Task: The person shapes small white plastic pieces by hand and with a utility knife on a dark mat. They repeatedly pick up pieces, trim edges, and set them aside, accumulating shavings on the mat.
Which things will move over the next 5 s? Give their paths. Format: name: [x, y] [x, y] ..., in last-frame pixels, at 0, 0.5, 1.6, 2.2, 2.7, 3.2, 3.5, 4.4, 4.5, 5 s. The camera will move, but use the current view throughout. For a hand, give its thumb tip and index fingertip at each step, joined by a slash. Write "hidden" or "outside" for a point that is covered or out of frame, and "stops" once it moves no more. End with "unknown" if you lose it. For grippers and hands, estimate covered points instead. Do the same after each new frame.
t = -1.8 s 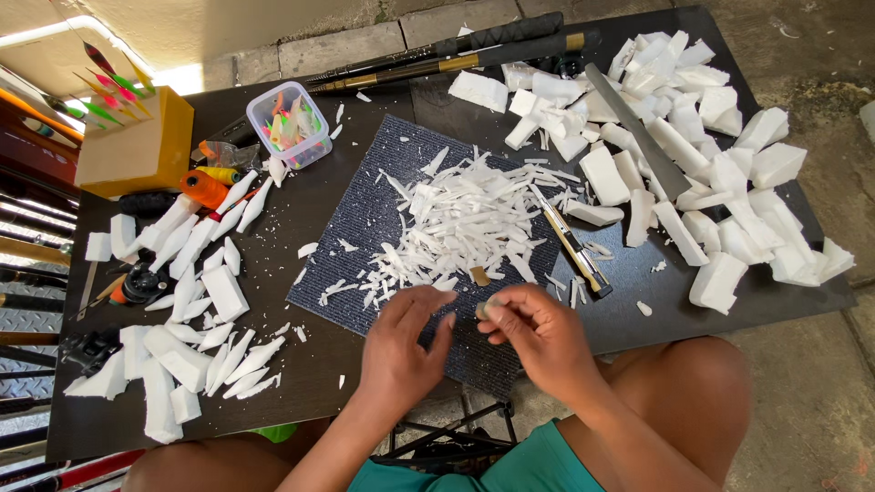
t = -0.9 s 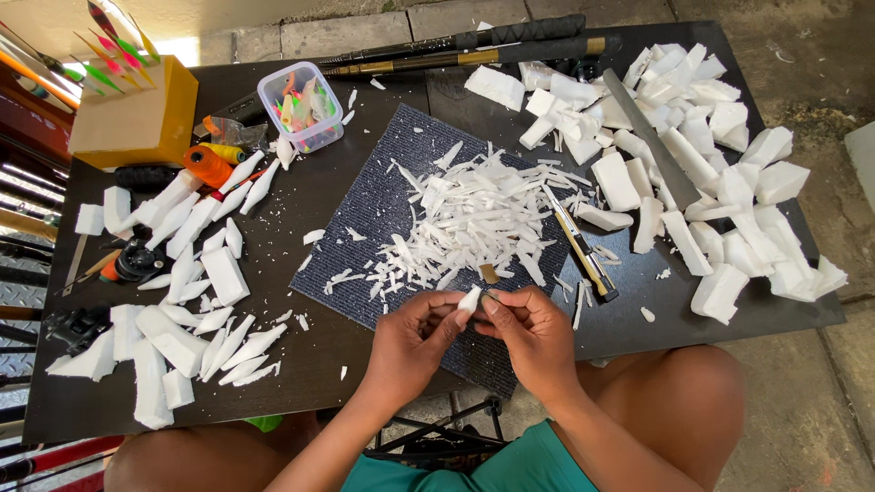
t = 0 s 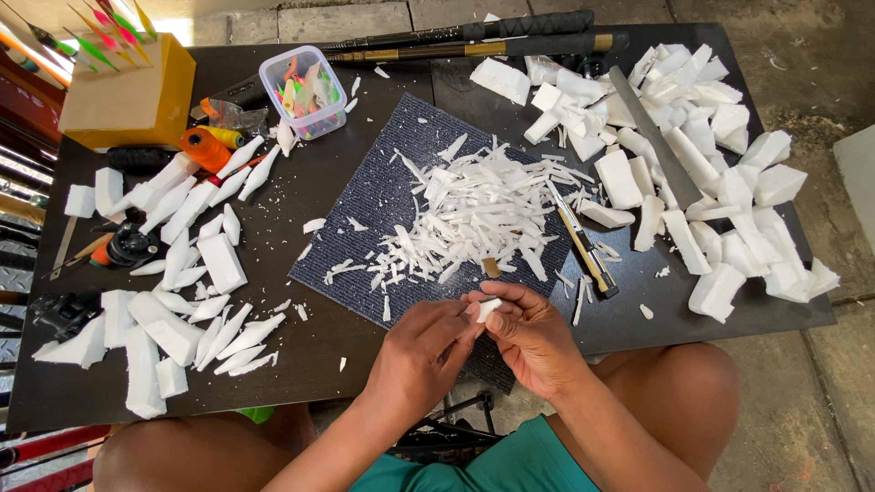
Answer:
white spindle-shaped foam float: [485, 310] [485, 308] [472, 311] [471, 317] [463, 315] [469, 315] [463, 301] [452, 301] stops
small folded piece of sandpaper: [494, 307] hidden hidden hidden [489, 312] [504, 299] [490, 297] [465, 299] [465, 302] hidden
left hand: [477, 330]/[478, 315] [472, 328]/[475, 315] [472, 327]/[461, 304] [468, 330]/[467, 316] [470, 327]/[468, 318] [470, 319]/[470, 316] [460, 310]/[454, 291] [452, 312]/[447, 301] stops
right hand: [491, 323]/[487, 287] [495, 314]/[494, 294] [488, 305]/[490, 294] [483, 307]/[483, 301] [493, 307]/[496, 300] [513, 293]/[517, 289] [505, 298]/[498, 287] [473, 313]/[464, 291] [478, 313]/[464, 288] [468, 311]/[459, 298]

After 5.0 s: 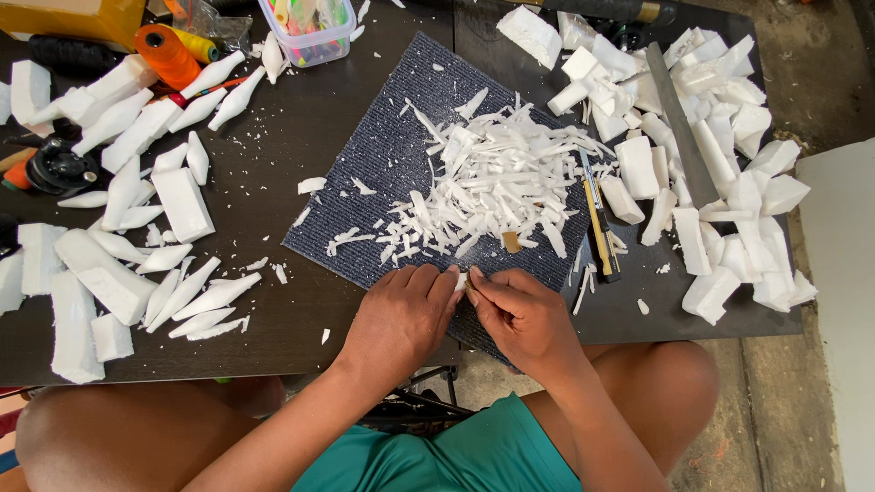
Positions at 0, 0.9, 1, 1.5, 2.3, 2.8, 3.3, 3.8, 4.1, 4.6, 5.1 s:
right hand: [475, 293]/[466, 277] [468, 290]/[458, 276] [477, 282]/[466, 265] [476, 277]/[467, 266] [475, 282]/[462, 286] [473, 284]/[461, 288] [477, 285]/[467, 296] [484, 280]/[471, 286] [482, 280]/[470, 292] [483, 283]/[468, 298] [496, 281]/[472, 288]

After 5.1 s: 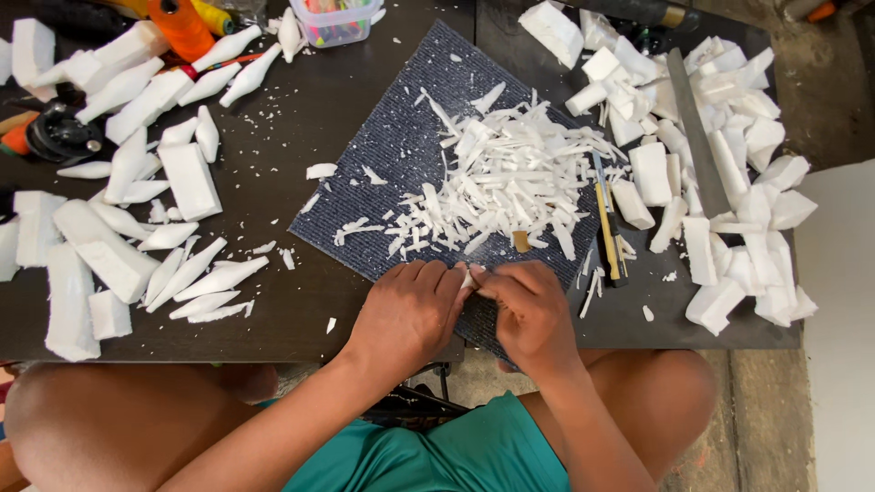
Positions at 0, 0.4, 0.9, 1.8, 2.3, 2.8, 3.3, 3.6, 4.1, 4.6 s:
left hand: [465, 290]/[455, 280] [463, 288]/[455, 276] [464, 288]/[456, 276] [469, 296]/[458, 272] [468, 293]/[460, 277] [467, 291]/[457, 282] [468, 289]/[457, 281] [473, 292]/[463, 282] [482, 298]/[469, 290] [482, 301]/[468, 290]
right hand: [505, 281]/[481, 287] [501, 274]/[480, 290] [503, 276]/[480, 281] [511, 259]/[494, 259] [497, 275]/[485, 273] [510, 277]/[483, 280] [504, 285]/[481, 296] [507, 280]/[484, 282] [521, 293]/[499, 276] [517, 296]/[496, 289]

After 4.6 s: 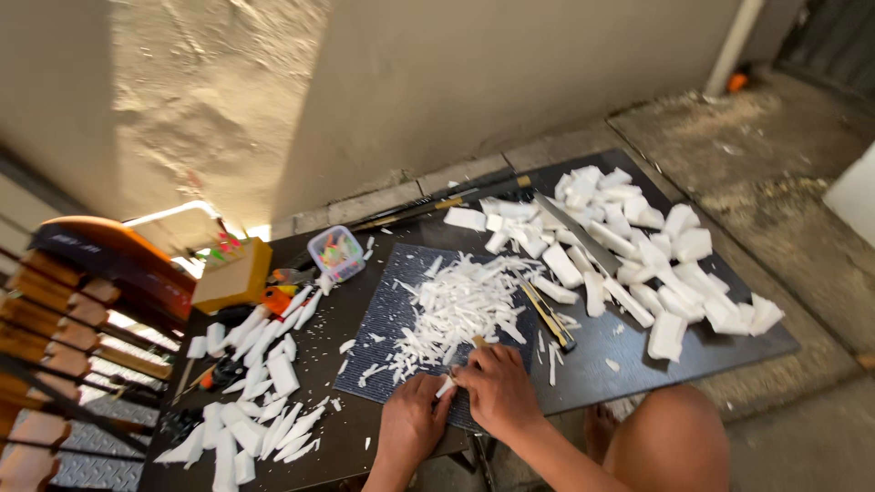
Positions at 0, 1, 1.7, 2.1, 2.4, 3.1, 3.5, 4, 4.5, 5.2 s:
right hand: [476, 379]/[458, 378] [459, 385]/[458, 384] [466, 374]/[449, 364] [454, 371]/[445, 366] [467, 370]/[444, 363] [488, 377]/[472, 355] [470, 375]/[453, 362] [476, 377]/[458, 364] [481, 373]/[458, 360] [484, 370]/[460, 360]

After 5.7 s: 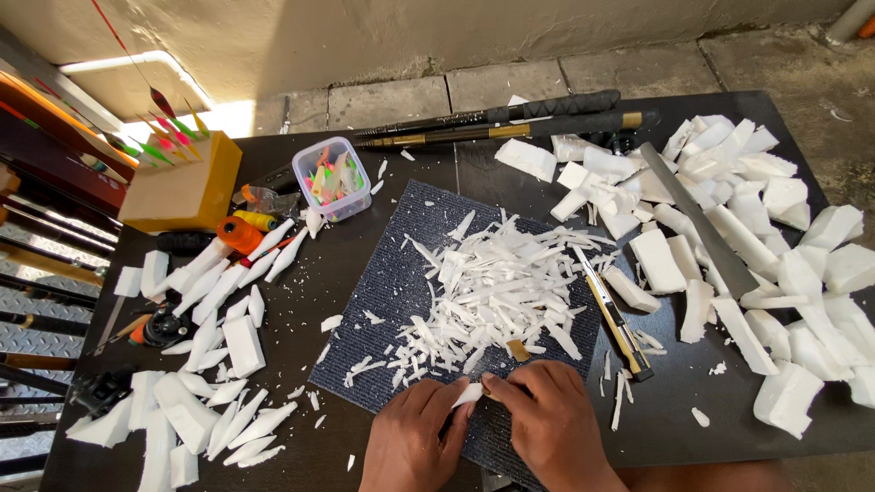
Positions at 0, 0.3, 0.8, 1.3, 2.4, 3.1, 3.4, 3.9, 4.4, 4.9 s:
small folded piece of sandpaper: hidden hidden hidden hidden [491, 379] [494, 379] [490, 381] [488, 385] [487, 388] [521, 363]
left hand: [470, 404]/[467, 381] [468, 404]/[465, 384] [473, 404]/[471, 386] [470, 405]/[470, 387] [471, 408]/[466, 389] [474, 408]/[470, 387] [474, 410]/[468, 392] [476, 411]/[469, 396] [479, 411]/[470, 400] [477, 411]/[470, 390]
right hand: [519, 394]/[486, 379] [515, 391]/[490, 369] [507, 397]/[480, 381] [497, 410]/[477, 390] [524, 391]/[493, 375] [530, 389]/[494, 374] [520, 388]/[488, 377] [528, 396]/[489, 377] [523, 401]/[488, 381] [531, 380]/[525, 366]

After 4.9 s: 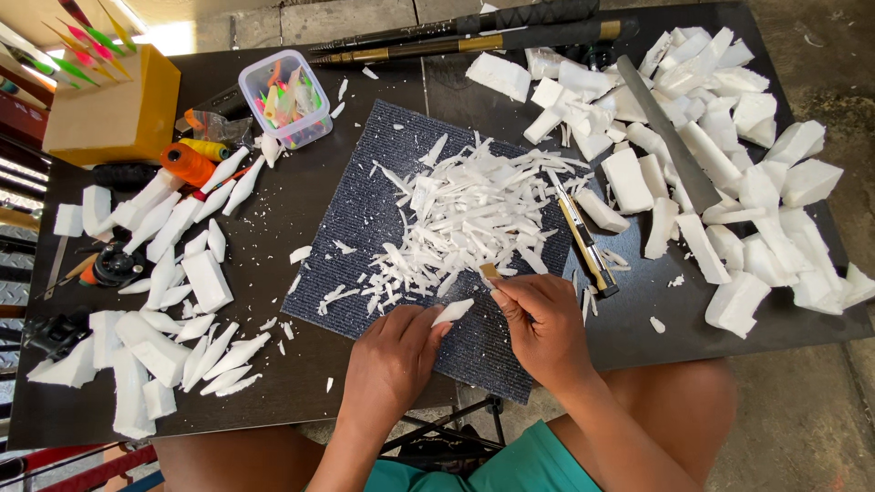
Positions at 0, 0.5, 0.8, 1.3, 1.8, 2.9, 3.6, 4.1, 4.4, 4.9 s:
white spindle-shaped foam float: [453, 312] [428, 331] [431, 331] [361, 308] [280, 258] [257, 239] [264, 231] [403, 308] [424, 314] [432, 314]
small folded piece of sandpaper: [488, 283] [485, 295] [485, 291] [477, 296] [503, 287] [615, 254] [607, 252] [599, 253] [612, 246] [605, 249]
left hand: [446, 329]/[439, 310] [430, 345]/[421, 331] [441, 332]/[438, 318] [368, 321]/[369, 286] [285, 263]/[276, 247] [196, 348]/[193, 336] [260, 243]/[255, 217] [410, 328]/[406, 304] [434, 334]/[425, 291] [423, 326]/[426, 298]
right hand: [498, 298]/[492, 286] [497, 306]/[492, 290] [488, 310]/[483, 288] [484, 316]/[475, 291] [506, 299]/[506, 276] [630, 271]/[626, 243] [620, 264]/[614, 243] [602, 257]/[608, 246] [617, 255]/[613, 249] [620, 251]/[624, 244]

